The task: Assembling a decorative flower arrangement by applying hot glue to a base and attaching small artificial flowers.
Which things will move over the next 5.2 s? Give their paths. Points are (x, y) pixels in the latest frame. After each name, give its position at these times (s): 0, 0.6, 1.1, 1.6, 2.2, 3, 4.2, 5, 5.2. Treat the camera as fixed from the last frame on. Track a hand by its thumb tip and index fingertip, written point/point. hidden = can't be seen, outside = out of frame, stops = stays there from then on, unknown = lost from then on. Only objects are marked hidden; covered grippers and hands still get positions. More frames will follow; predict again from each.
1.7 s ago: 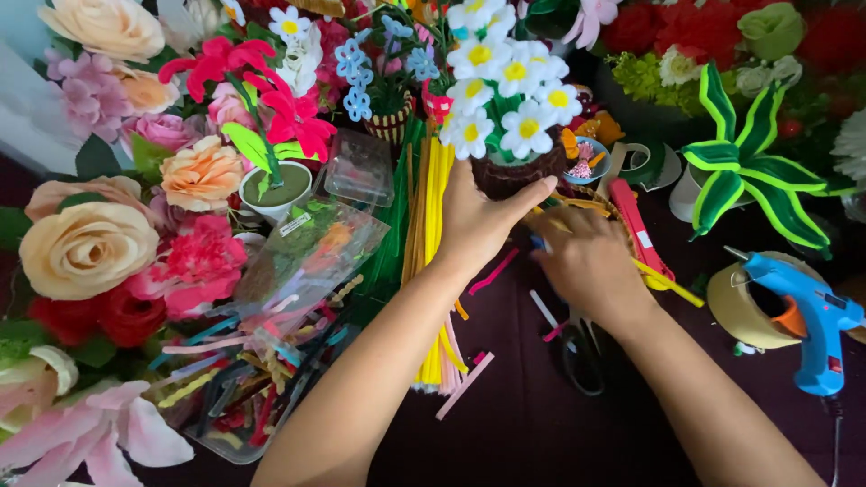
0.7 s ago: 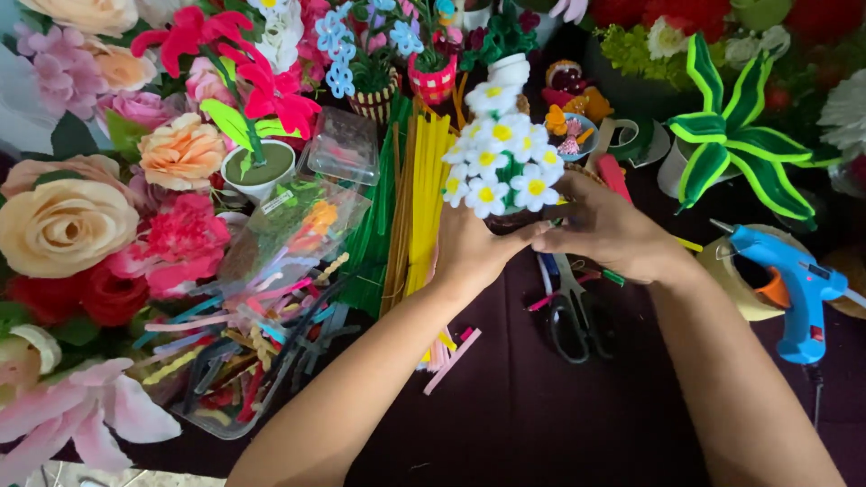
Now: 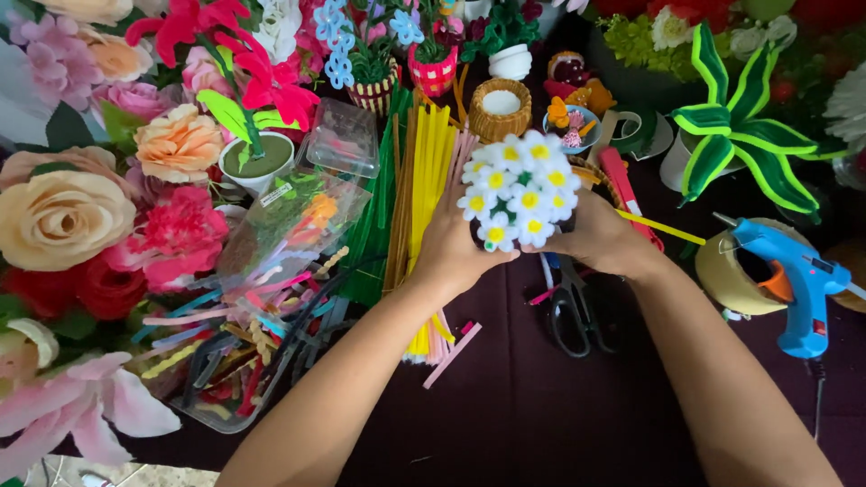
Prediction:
white daisy arrangement in dark brown pot: (520, 193) (519, 180) (518, 183) (520, 181) (521, 179) (523, 176) (519, 172) (525, 177) (527, 175)
left hand: (532, 246)/(487, 162) (520, 233)/(476, 163) (522, 245)/(485, 169) (521, 247)/(486, 172) (518, 250)/(479, 167) (526, 242)/(479, 159) (521, 241)/(473, 166) (522, 244)/(469, 166) (530, 239)/(491, 170)
right hand: (524, 251)/(525, 196) (504, 251)/(501, 233) (604, 236)/(631, 235) (566, 220)/(569, 224) (576, 208)/(572, 207) (530, 228)/(543, 199) (543, 224)/(549, 191) (558, 231)/(567, 185) (611, 204)/(599, 196)

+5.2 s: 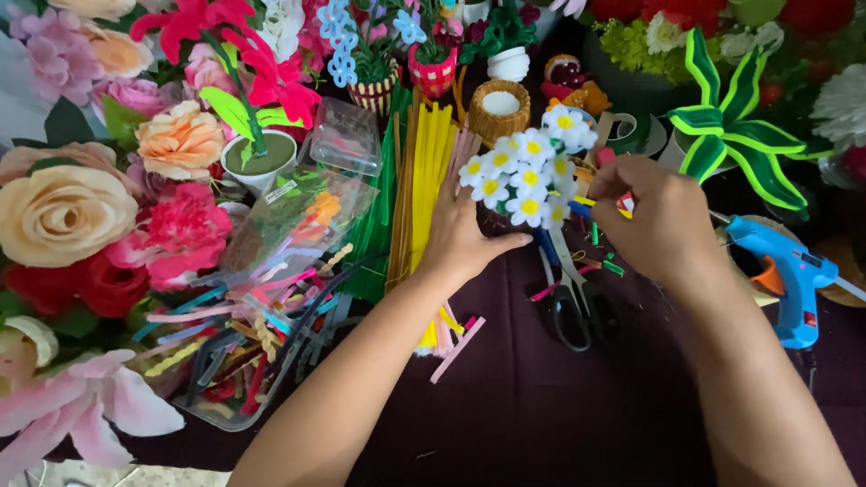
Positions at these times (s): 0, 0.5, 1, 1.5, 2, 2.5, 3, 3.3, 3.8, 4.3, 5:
left hand: (529, 238)/(490, 170) (518, 218)/(489, 163) (517, 210)/(490, 159) (505, 208)/(487, 165) (510, 214)/(488, 172) (510, 218)/(488, 169) (508, 215)/(489, 168) (511, 216)/(491, 168) (507, 220)/(488, 173) (511, 219)/(486, 170) (514, 223)/(489, 165)
right hand: (608, 202)/(596, 194) (530, 210)/(513, 197) (528, 218)/(514, 208) (515, 223)/(510, 230) (540, 185)/(520, 179) (522, 188)/(512, 189) (515, 185)/(514, 195) (543, 206)/(532, 193) (510, 213)/(530, 205) (554, 206)/(553, 192) (510, 226)/(516, 216)

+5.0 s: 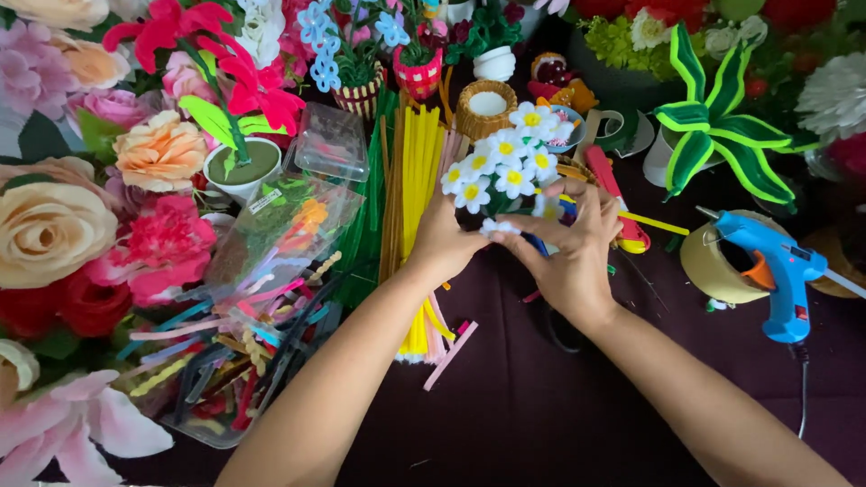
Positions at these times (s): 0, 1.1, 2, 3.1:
white daisy arrangement in dark brown pot: (505, 170) (506, 172) (485, 140) (479, 132)
left hand: (503, 226)/(476, 168) (512, 223)/(498, 175) (503, 204)/(482, 148) (497, 202)/(453, 153)
right hand: (500, 230)/(505, 219) (531, 195)/(527, 198) (511, 195)/(491, 182) (492, 177)/(487, 175)

